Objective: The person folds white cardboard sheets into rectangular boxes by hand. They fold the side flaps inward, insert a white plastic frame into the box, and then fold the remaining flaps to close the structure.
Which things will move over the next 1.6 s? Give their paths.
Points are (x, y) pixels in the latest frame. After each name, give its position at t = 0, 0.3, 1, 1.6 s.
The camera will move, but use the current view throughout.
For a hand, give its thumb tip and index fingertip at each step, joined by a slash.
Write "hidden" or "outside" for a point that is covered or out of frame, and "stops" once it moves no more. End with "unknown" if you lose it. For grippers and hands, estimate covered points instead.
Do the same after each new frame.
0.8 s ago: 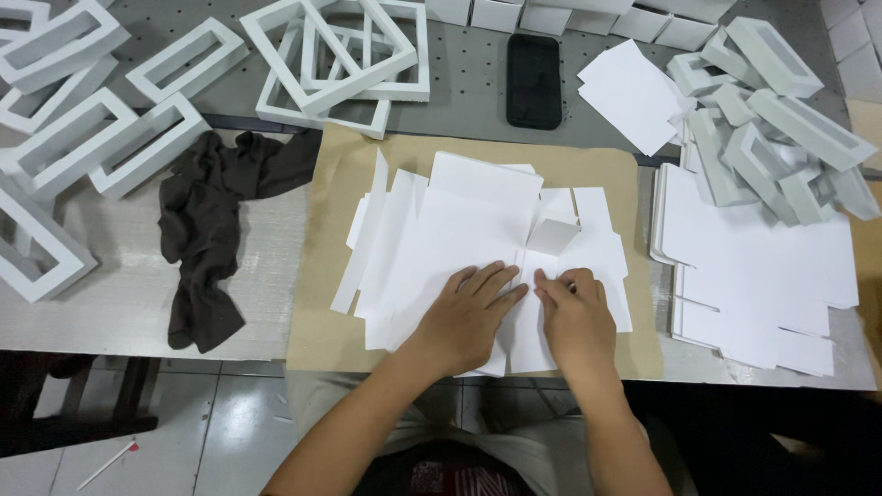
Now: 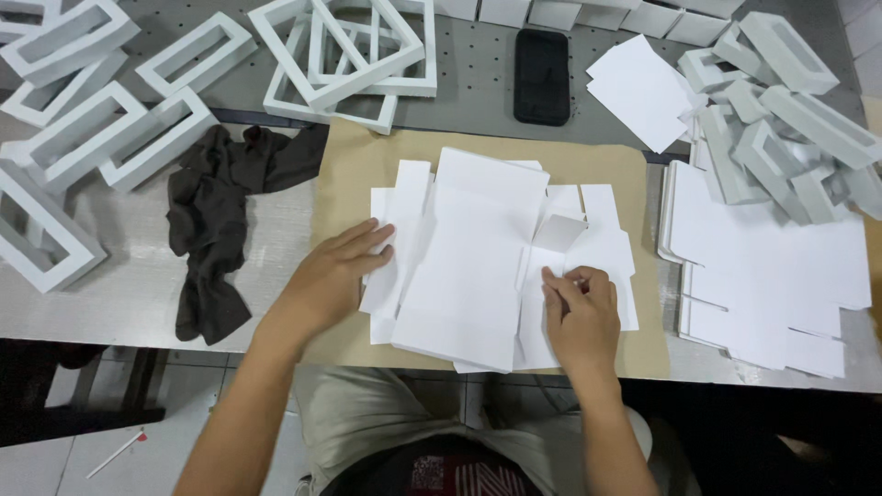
white die-cut cardboard box sheet: (474, 259) (473, 260) (498, 266) (499, 265)
left hand: (360, 267)/(388, 259) (357, 287)/(398, 254) (399, 289)/(418, 283) (401, 297)/(429, 280)
right hand: (547, 289)/(546, 286) (545, 294)/(580, 265) (594, 292)/(658, 282) (456, 316)/(451, 319)

